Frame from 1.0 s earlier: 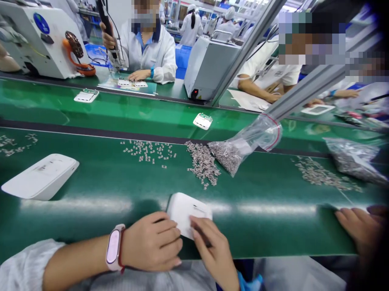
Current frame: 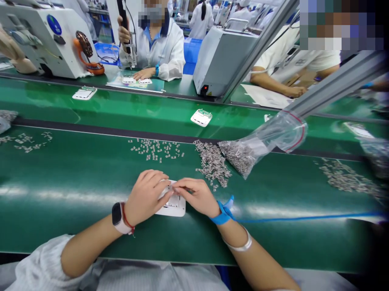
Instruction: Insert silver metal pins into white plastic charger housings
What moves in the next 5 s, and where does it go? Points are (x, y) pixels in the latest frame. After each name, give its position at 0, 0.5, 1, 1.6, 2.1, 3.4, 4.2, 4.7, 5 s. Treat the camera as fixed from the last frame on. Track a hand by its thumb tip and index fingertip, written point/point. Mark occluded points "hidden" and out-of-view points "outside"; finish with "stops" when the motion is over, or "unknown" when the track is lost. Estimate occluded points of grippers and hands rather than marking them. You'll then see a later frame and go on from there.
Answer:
white plastic charger housing: (166, 199) (167, 198) (165, 196) (165, 196) (165, 197) (45, 179) stops
white plastic charger housing: hidden hidden (316, 217) (316, 217) (316, 217) (174, 208) (162, 193) stops
left hand: (172, 191)/(173, 184) (167, 194)/(171, 190) (173, 219)/(174, 211) (173, 217)/(170, 198) (174, 224)/(174, 211) (184, 236)/(185, 231) (172, 203)/(173, 197) (166, 194)/(167, 194) (167, 196)/(164, 196)
right hand: (176, 187)/(172, 188) (176, 187)/(174, 191) (172, 189)/(170, 192) (174, 191)/(169, 190) (172, 187)/(168, 182) (204, 189)/(199, 183) (177, 188)/(175, 189) (172, 193)/(168, 195) (171, 184)/(169, 187)

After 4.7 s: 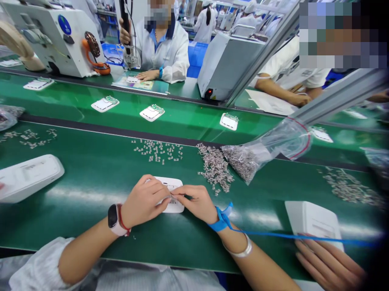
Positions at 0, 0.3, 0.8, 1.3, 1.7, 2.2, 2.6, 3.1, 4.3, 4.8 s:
white plastic charger housing: (165, 195) (164, 195) (163, 195) (165, 194) (166, 196) (137, 189) (28, 175) stops
white plastic charger housing: (315, 228) (315, 228) (315, 228) (315, 228) (315, 228) (315, 228) (315, 229) (218, 232) (162, 200) (161, 200)
left hand: (169, 196)/(170, 197) (169, 198)/(166, 198) (175, 215)/(173, 210) (173, 210)/(169, 197) (174, 213)/(171, 200) (145, 197)/(146, 192) (99, 176)/(95, 157) (188, 252)/(196, 248) (169, 195)/(170, 188) (166, 191)/(165, 191)
right hand: (175, 196)/(171, 197) (174, 186)/(172, 189) (170, 188)/(169, 189) (172, 189)/(169, 189) (172, 187)/(169, 182) (207, 193)/(206, 182) (308, 234)/(309, 236) (226, 248)/(223, 248) (174, 184)/(171, 185) (170, 190)/(166, 190)

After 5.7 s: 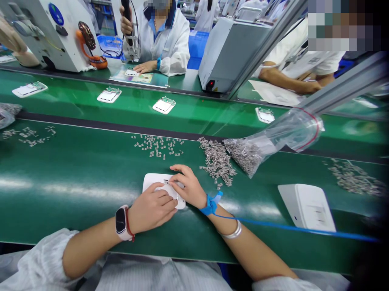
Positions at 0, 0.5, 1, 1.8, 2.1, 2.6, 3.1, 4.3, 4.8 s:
white plastic charger housing: (164, 191) (167, 191) (167, 190) (134, 183) (64, 169) (43, 166) stops
white plastic charger housing: (307, 208) (307, 208) (307, 208) (307, 208) (310, 210) (224, 227) (169, 195) stops
left hand: (177, 208)/(178, 204) (172, 201)/(168, 194) (173, 203)/(169, 192) (138, 195)/(141, 191) (98, 174)/(99, 167) (187, 242)/(190, 240) (183, 221)/(182, 204) (172, 193)/(173, 194) (181, 219)/(179, 209)
right hand: (172, 181)/(170, 183) (172, 184)/(171, 185) (172, 185)/(169, 184) (232, 181)/(234, 171) (294, 215)/(301, 211) (235, 247)/(232, 251) (183, 150)/(181, 150) (179, 194)/(177, 195) (175, 184)/(174, 186)

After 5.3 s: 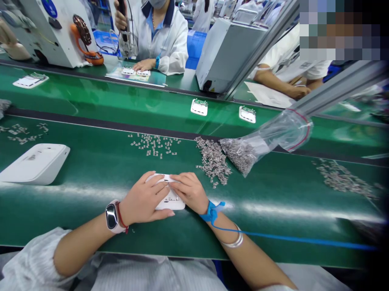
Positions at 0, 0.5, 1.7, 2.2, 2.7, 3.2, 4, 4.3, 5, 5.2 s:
white plastic charger housing: (165, 192) (165, 192) (63, 173) stops
small bunch of silver metal pins: hidden hidden (205, 168) (192, 174) (190, 178) (183, 177) (178, 176) (179, 176) stops
left hand: (175, 214)/(169, 192) (174, 214)/(171, 194) (154, 188)/(157, 182) (186, 178)/(185, 175) (183, 178)/(181, 175) (184, 186)/(188, 164) (174, 177)/(175, 176) (175, 180)/(177, 177) (172, 179)/(177, 180) (175, 183)/(180, 176)
right hand: (173, 186)/(169, 186) (173, 185)/(168, 180) (205, 170)/(201, 162) (195, 176)/(187, 172) (191, 179)/(191, 181) (184, 179)/(185, 175) (177, 182)/(175, 171) (181, 178)/(179, 177) (183, 177)/(183, 181) (183, 176)/(182, 181)

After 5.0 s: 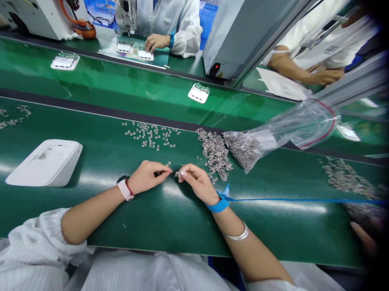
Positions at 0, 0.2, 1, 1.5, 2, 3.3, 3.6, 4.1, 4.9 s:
small bunch of silver metal pins: (179, 173) (176, 174) (175, 174) (177, 178) (176, 179) (175, 182) (175, 183) stops
left hand: (169, 173)/(173, 175) (172, 178)/(177, 171) (169, 174)/(169, 178) (175, 180)/(179, 176) (174, 180)/(172, 184) (174, 182)/(176, 190) (174, 185)/(172, 192) (173, 183)/(171, 190) (176, 192)/(172, 199)
right hand: (181, 172)/(180, 176) (180, 171)/(179, 176) (182, 173)/(180, 179) (178, 176)/(178, 182) (179, 177)/(180, 182) (176, 180)/(171, 177) (176, 184)/(175, 181) (179, 182)/(178, 180) (175, 182)/(170, 181)

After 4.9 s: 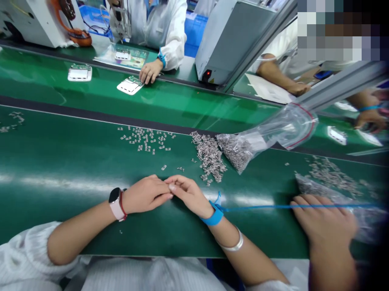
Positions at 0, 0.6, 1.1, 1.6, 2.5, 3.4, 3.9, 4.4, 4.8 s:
small bunch of silver metal pins: (171, 188) (172, 192) (165, 170) (163, 167) (167, 173) (168, 176) stops
left hand: (172, 194)/(167, 201) (175, 189)/(166, 203) (166, 172)/(167, 179) (161, 169)/(166, 162) (163, 175)/(165, 175) (165, 175)/(168, 179) (169, 182)/(169, 176) (168, 182)/(164, 178) (166, 181)/(165, 179)
right hand: (170, 185)/(165, 184) (177, 198)/(174, 204) (176, 152)/(173, 148) (171, 153)/(169, 151) (172, 174)/(169, 176) (174, 170)/(173, 174) (170, 172)/(170, 176) (169, 172)/(172, 178) (169, 173)/(173, 178)

